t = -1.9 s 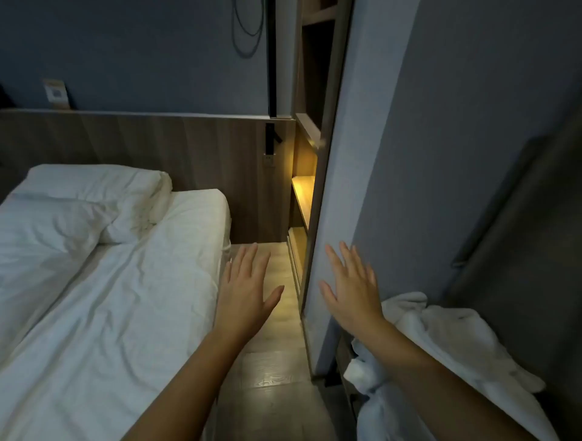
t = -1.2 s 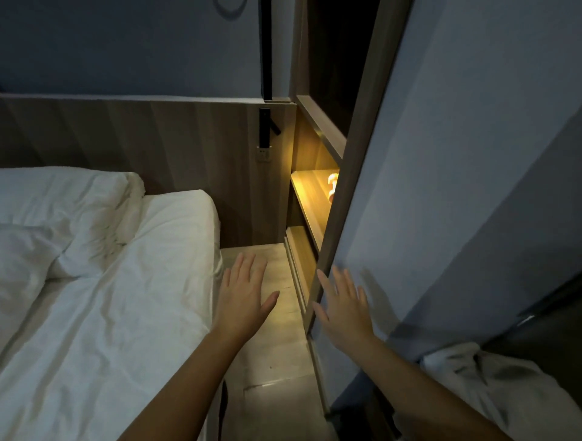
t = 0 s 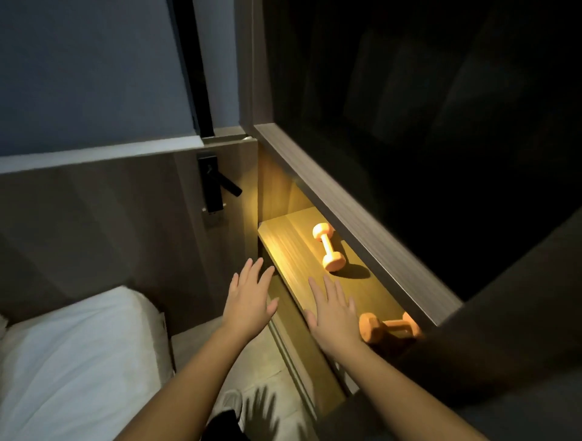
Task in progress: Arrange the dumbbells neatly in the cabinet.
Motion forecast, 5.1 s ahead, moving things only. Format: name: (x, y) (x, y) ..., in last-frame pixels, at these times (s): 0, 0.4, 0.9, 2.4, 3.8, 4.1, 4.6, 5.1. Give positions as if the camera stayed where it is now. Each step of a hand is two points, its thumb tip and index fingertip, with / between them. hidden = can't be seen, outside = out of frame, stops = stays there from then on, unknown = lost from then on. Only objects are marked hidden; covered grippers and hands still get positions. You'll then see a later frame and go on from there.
pink dumbbell: (328, 246) (328, 246) (328, 246) (324, 246) (314, 249) (312, 244) (309, 229) (306, 220)
pink dumbbell: (393, 326) (393, 326) (393, 326) (389, 324) (369, 310) (345, 283) (333, 258) (333, 251)
left hand: (278, 293)/(272, 260) (263, 243)/(269, 219) (271, 253)/(284, 232) (335, 280)/(346, 262) (307, 273)/(312, 251) (306, 263)/(305, 249) (303, 247)/(302, 233) (304, 236)/(301, 222)
right hand: (306, 305)/(313, 272) (286, 264)/(299, 242) (296, 279)/(311, 260) (361, 322)/(377, 311) (341, 309)/(354, 302) (322, 285)/(330, 278) (312, 269)/(319, 256) (311, 262)/(318, 248)

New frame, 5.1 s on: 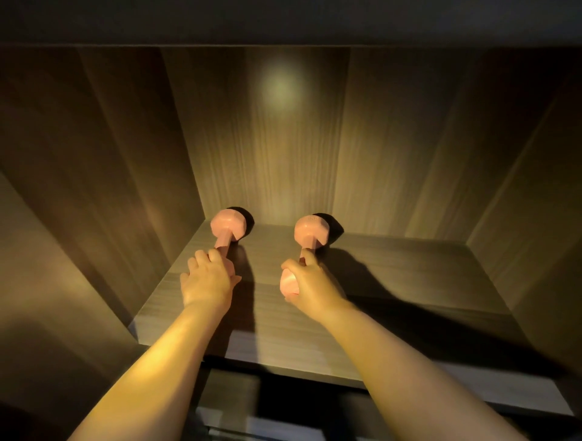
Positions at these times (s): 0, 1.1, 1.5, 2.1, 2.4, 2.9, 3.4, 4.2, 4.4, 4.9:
pink dumbbell: (223, 244) (204, 227) (197, 232) stops
pink dumbbell: (306, 252) (304, 250) (305, 254) (267, 245) (250, 244) (243, 238) (232, 232) stops
left hand: (239, 272)/(213, 255) (213, 256)/(197, 226) (304, 277)/(289, 258) (268, 265)/(256, 252) (251, 261)/(237, 247) (249, 266)/(232, 244) (238, 260)/(221, 239) (228, 266)/(172, 244) (227, 265)/(172, 248) (214, 266)/(164, 251)
right hand: (294, 298)/(284, 268) (286, 294)/(284, 263) (310, 299)/(309, 265) (271, 285)/(271, 268) (256, 286)/(260, 268) (268, 286)/(272, 264) (267, 286)/(272, 264) (255, 254)/(263, 242) (235, 241)/(240, 239) (236, 238)/(246, 233)

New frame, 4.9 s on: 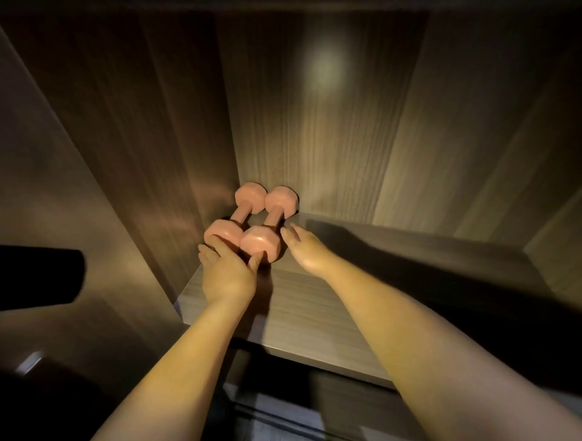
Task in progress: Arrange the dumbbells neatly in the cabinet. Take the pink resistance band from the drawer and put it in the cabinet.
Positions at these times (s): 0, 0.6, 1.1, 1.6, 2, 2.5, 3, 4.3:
left hand: (256, 253)/(208, 235) (370, 315)/(354, 279) (463, 348)/(411, 272) unknown
right hand: (281, 227)/(289, 222) (406, 325)/(404, 287) (538, 357)/(495, 291) unknown

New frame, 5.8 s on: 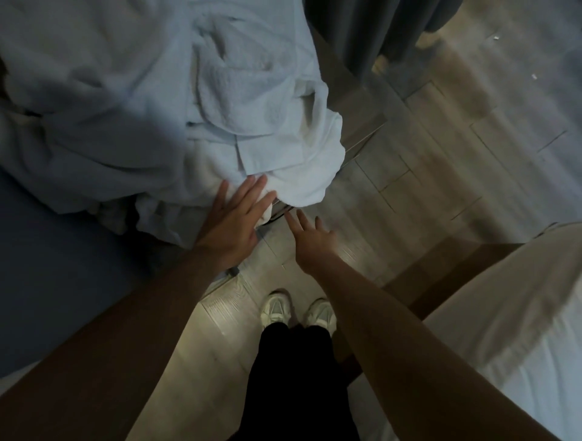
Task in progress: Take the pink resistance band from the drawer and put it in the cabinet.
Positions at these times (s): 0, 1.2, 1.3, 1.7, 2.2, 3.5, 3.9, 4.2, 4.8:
pile of white towels: (173, 105) (173, 116) (170, 112) (180, 112) (179, 101) (192, 113) stops
wooden drawer with black handle: (277, 218) (316, 246) (317, 246) (321, 251) stops
pink resistance band with heart-shaped handles: hidden (277, 267) (277, 267) (277, 267) (277, 267) (287, 276) (294, 267) (294, 265) (320, 252)
pink resistance band with heart-shaped handles: hidden (348, 229) (348, 229) (348, 229) (348, 229) (362, 235) (359, 235) (355, 237) (349, 235)
left hand: (251, 230)/(270, 189) (267, 230)/(265, 201) (267, 232)/(266, 204) (293, 214)/(310, 182) (297, 185)/(285, 147) (329, 266)/(327, 253) (325, 265)/(323, 256) (323, 266)/(323, 262) (323, 253)/(321, 265)
right hand: (305, 248)/(292, 211) (326, 262)/(339, 254) (324, 262)/(336, 260) (335, 270)/(376, 253) (332, 264)/(353, 237) (343, 262)/(351, 252) (363, 235)/(358, 218) (350, 234)/(346, 216) (352, 222)/(350, 214)

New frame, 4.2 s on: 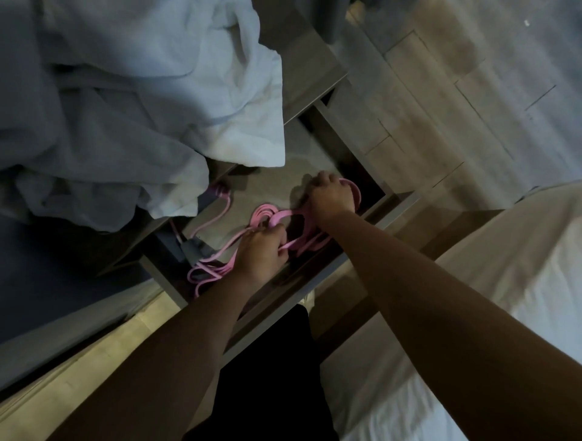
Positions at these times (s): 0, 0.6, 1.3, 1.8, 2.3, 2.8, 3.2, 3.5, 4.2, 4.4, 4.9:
pink resistance band with heart-shaped handles: (242, 250) (266, 235) hidden hidden hidden hidden hidden hidden outside outside outside
pink resistance band with heart-shaped handles: (315, 214) (305, 212) (321, 253) hidden hidden hidden hidden hidden outside outside outside
left hand: (282, 247)/(282, 243) (279, 233)/(276, 247) (107, 399)/(120, 392) unknown
right hand: (313, 210)/(310, 189) (313, 197)/(313, 188) (325, 196)/(332, 231) unknown

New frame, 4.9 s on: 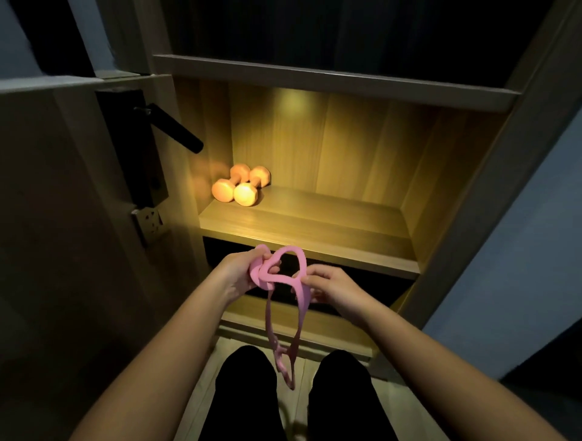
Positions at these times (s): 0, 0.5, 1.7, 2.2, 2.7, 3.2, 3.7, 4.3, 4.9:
pink resistance band with heart-shaped handles: (269, 314) (278, 302) (295, 300) (299, 288) (302, 274) (295, 269) (276, 253) (280, 255) (287, 263)
pink resistance band with heart-shaped handles: (301, 314) (312, 315) (302, 301) (304, 286) (306, 272) (299, 266) (278, 250) (283, 252) (289, 260)
left hand: (267, 253)/(273, 259) (287, 252)/(292, 258) (291, 244)/(296, 232) (299, 229)/(302, 224) (304, 216)/(305, 211) (325, 237)/(321, 240) (309, 246)/(302, 240) (279, 263)/(279, 255) (249, 284)/(239, 276)
right hand: (299, 276)/(291, 280) (309, 269)/(301, 274) (301, 255)/(305, 258) (313, 239)/(312, 235) (314, 204)/(311, 203) (340, 186)/(338, 191) (334, 210)/(333, 221) (346, 222)/(343, 227) (374, 238)/(372, 240)

